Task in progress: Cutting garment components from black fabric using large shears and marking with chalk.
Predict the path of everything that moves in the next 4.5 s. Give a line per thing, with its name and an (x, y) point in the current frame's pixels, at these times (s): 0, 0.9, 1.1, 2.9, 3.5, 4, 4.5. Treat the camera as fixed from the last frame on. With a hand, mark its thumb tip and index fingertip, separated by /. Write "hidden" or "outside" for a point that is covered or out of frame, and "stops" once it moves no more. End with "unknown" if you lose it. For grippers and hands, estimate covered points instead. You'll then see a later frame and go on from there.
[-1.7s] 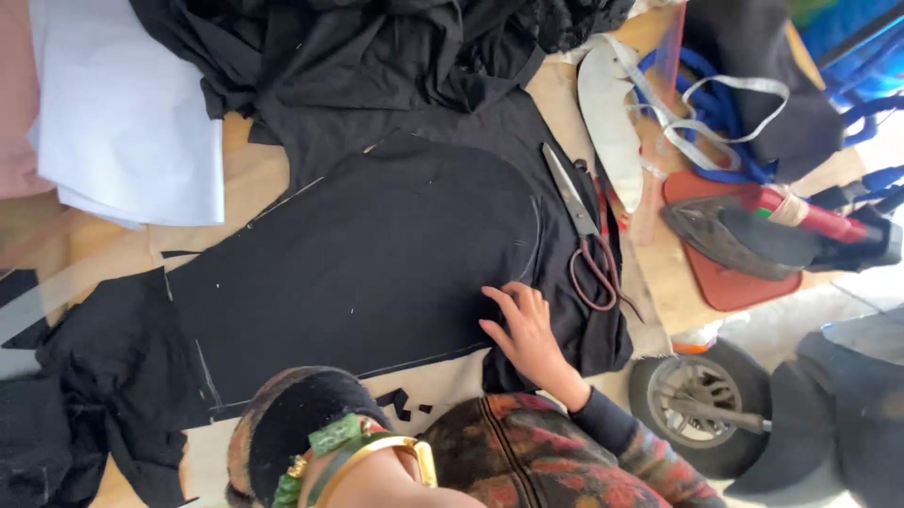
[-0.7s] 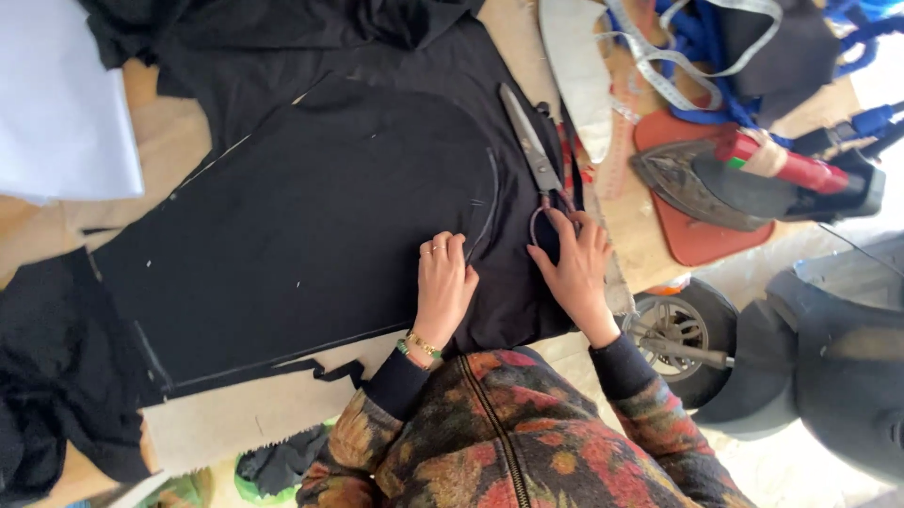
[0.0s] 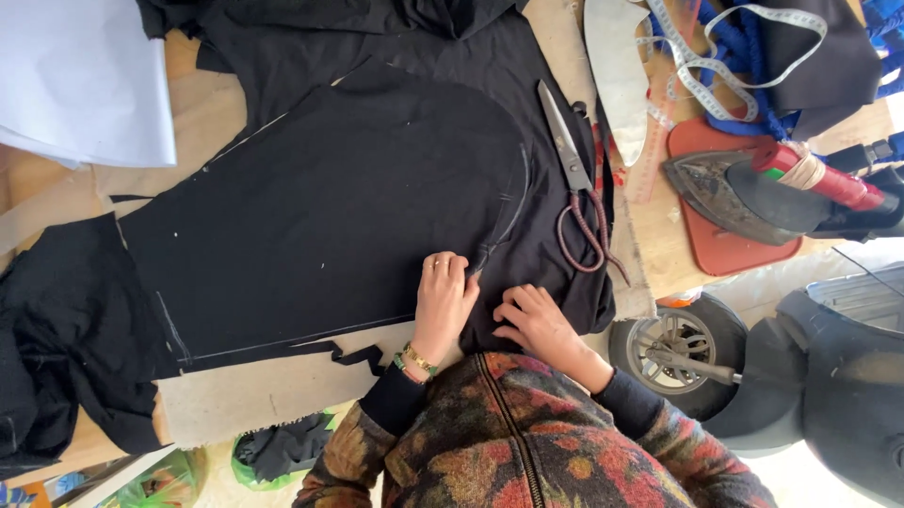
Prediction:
black sleeve panel with chalk lines: (332, 226) (291, 235) (285, 231) (328, 218) stops
small black fabric offcut: (85, 325) (85, 325) (85, 325) (85, 325) (80, 348) (527, 334) (692, 143)
large black fabric remnant: (452, 56) (492, 64) (468, 52) stops
white tailor's chalk: hidden hidden hidden hidden hidden (81, 334) (118, 304)
left hand: (472, 282)/(466, 268) (331, 264)/(334, 262) (317, 303)/(320, 290) outside outside (135, 340)/(90, 335) (115, 313)/(101, 299)
right hand: (492, 337)/(498, 319) (534, 224)/(549, 210) (432, 258)/(426, 241) (288, 339)/(276, 321) (103, 412)/(105, 413) (505, 278)/(497, 264) (658, 139)/(657, 141)

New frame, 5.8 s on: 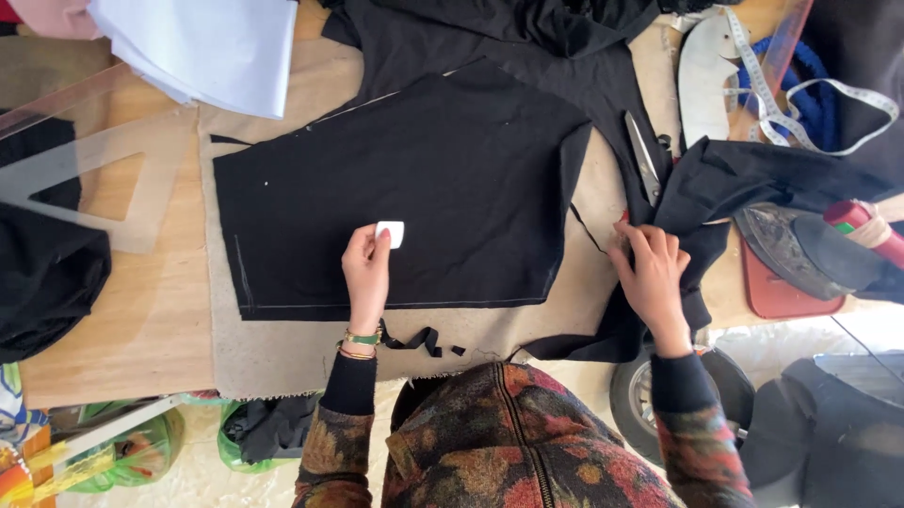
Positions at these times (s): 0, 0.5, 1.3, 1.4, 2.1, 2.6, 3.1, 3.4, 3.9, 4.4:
white tailor's chalk: (390, 234) (515, 232) (641, 159) (634, 157) (682, 158) (656, 150) (639, 149) (646, 146) (643, 148) (633, 232)
left hand: (388, 232)/(387, 227) (504, 232)/(502, 226) (599, 204)/(600, 175) (597, 206)/(600, 175) (603, 177)/(593, 172) (591, 170)/(590, 177) (589, 173)/(584, 179) (588, 172)/(586, 175) (594, 182)/(603, 173) (439, 199)/(429, 181)
right hand: (610, 250)/(619, 229) (608, 225)/(626, 204) (618, 165)/(623, 158) (610, 158)/(610, 153) (675, 153)/(672, 153) (634, 158)/(637, 144) (611, 152)/(603, 154) (629, 146)/(623, 151) (622, 151)/(616, 143) (626, 217)/(617, 207)

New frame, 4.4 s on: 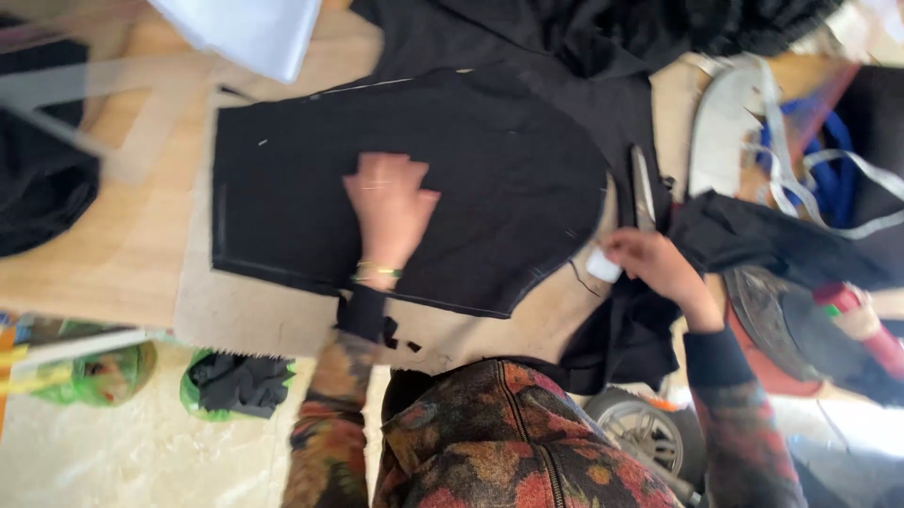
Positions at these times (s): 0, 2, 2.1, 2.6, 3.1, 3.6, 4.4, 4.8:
black sleeve panel with chalk lines: (417, 190) (54, 188) stops
large black fabric remnant: (586, 87) (586, 87) (586, 87) (586, 87) (586, 87) (586, 87) (586, 87) (601, 109)
white tailor's chalk: (603, 264) (614, 270) (615, 268) (649, 275) (753, 359) stops
large red-handled shears: (643, 195) (643, 195) (643, 195) (643, 195) (643, 195) (643, 195) (638, 190) (739, 184)
thin black fabric strip: (388, 332) (388, 332) (388, 332) (324, 281) (322, 272) (451, 268) (478, 255) (478, 255)
left hand: (427, 190)/(421, 170) (89, 214)/(63, 185) (312, 289)/(309, 251) (378, 367)/(381, 339) (372, 337)/(370, 331) (550, 249)/(542, 203) (566, 377)/(573, 330) (585, 363)/(583, 352)
right hand: (611, 249)/(605, 237) (598, 274)/(615, 260) (597, 272)/(614, 255) (663, 283)/(668, 289) (760, 356)/(774, 359) (574, 274)/(589, 260) (627, 213)/(648, 196) (773, 135)/(781, 119)

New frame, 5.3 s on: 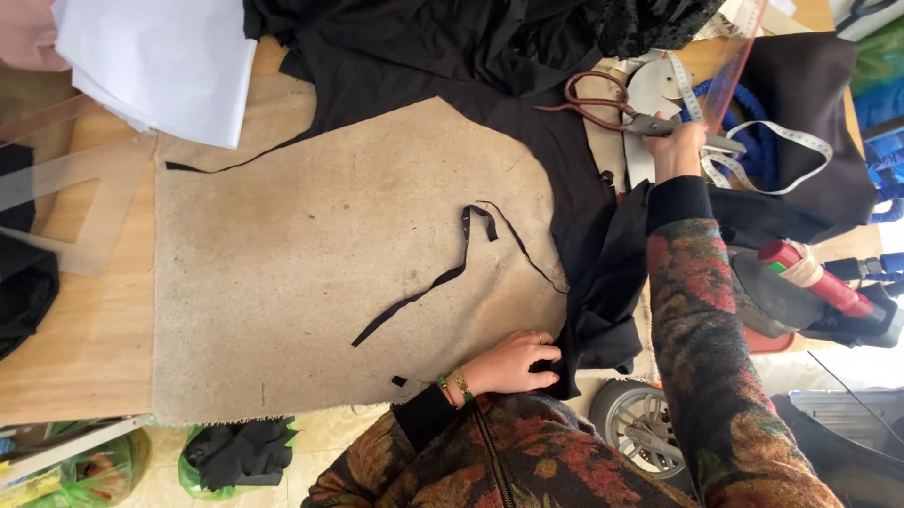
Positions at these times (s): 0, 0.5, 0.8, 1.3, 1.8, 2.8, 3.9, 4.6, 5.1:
small black fabric offcut: (734, 214) (734, 214) (734, 214) (607, 258) (511, 228) (517, 227) (570, 197) stops
large black fabric remnant: (530, 127) (536, 131) (552, 144) (485, 184) (329, 211) (326, 223) (324, 232) (341, 225) (340, 241)
left hand: (556, 378)/(559, 363) (558, 328)/(557, 306) (589, 268)/(573, 265) (439, 212)/(446, 205) (105, 223)/(78, 216) (378, 337)/(380, 310) (431, 391)/(419, 377) (424, 355)/(417, 306) (402, 363)/(417, 357)
right hand: (704, 117)/(685, 128) (672, 134)/(675, 143) (595, 273)/(628, 241) (578, 282)/(580, 257) (499, 240)/(514, 204) (537, 220)/(554, 198) (503, 382)/(492, 416) (699, 347)/(673, 337) (504, 340)/(501, 260)

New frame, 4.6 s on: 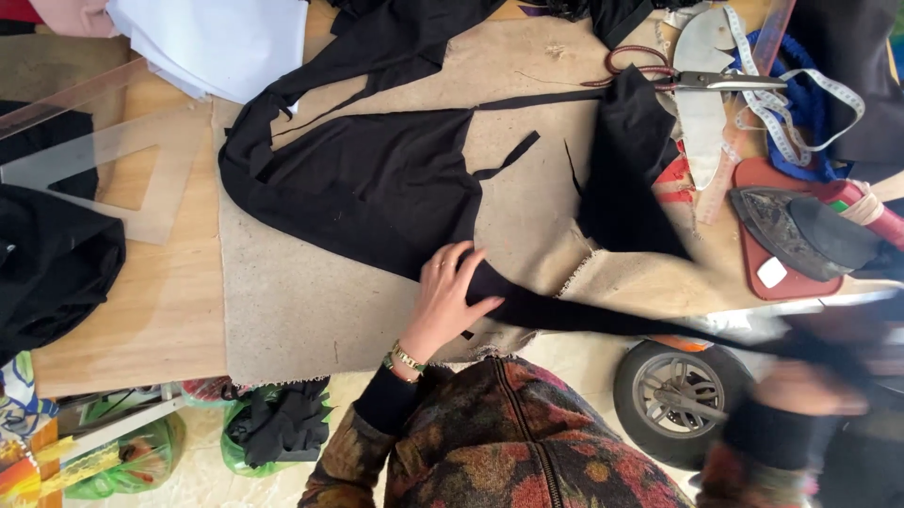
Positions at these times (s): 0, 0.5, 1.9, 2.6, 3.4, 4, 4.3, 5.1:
large black fabric remnant: (381, 190) (385, 204) (571, 182) (517, 169) (506, 145) (528, 162) outside (423, 108)
left hand: (495, 299)/(487, 251) (494, 294)/(506, 289) (439, 173)/(445, 157) (446, 164)/(435, 139) (423, 114)/(413, 124) (423, 185)/(415, 183) outside (477, 210)/(473, 217)
right hand: (745, 290)/(717, 282) (574, 280)/(577, 196) (721, 164)/(714, 169) (582, 146)/(587, 128) (591, 105)/(604, 100) (640, 128)/(634, 114) (764, 47)/(752, 13) (507, 190)/(511, 173)

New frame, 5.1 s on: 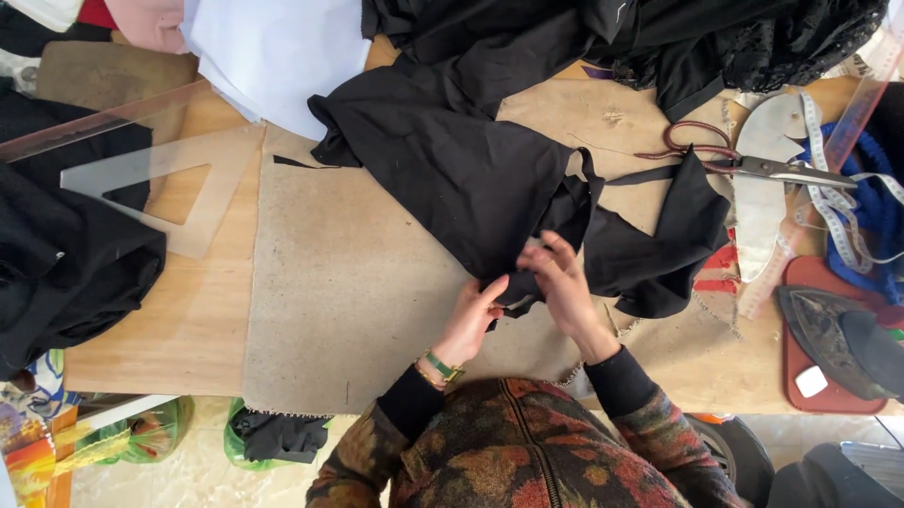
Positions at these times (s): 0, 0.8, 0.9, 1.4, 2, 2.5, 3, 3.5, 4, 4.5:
black sleeve panel with chalk lines: (73, 261) (73, 261) (73, 261) (73, 261) (73, 261) (73, 261) (73, 261) (26, 253) (301, 284) (235, 243)
large black fabric remnant: (466, 176) (450, 235) (448, 235) (458, 267) (486, 238) (457, 226) (438, 110) (324, 165) stops
left hand: (505, 275)/(500, 277) (440, 214)/(396, 226) (450, 213)/(439, 226) (377, 193)/(389, 202) (398, 230)/(401, 235) (312, 308)/(317, 299) (121, 339)/(38, 346) outside (281, 334)/(265, 317) (213, 378)/(234, 365)
right hand: (538, 255)/(545, 236) (502, 294)/(506, 290) (499, 301)/(501, 299) (555, 271)/(548, 276) (586, 245)/(611, 241) (566, 235)/(578, 209) (538, 72)/(534, 60) (403, 259)/(401, 227) (297, 274)/(278, 254) (247, 286)/(248, 257)

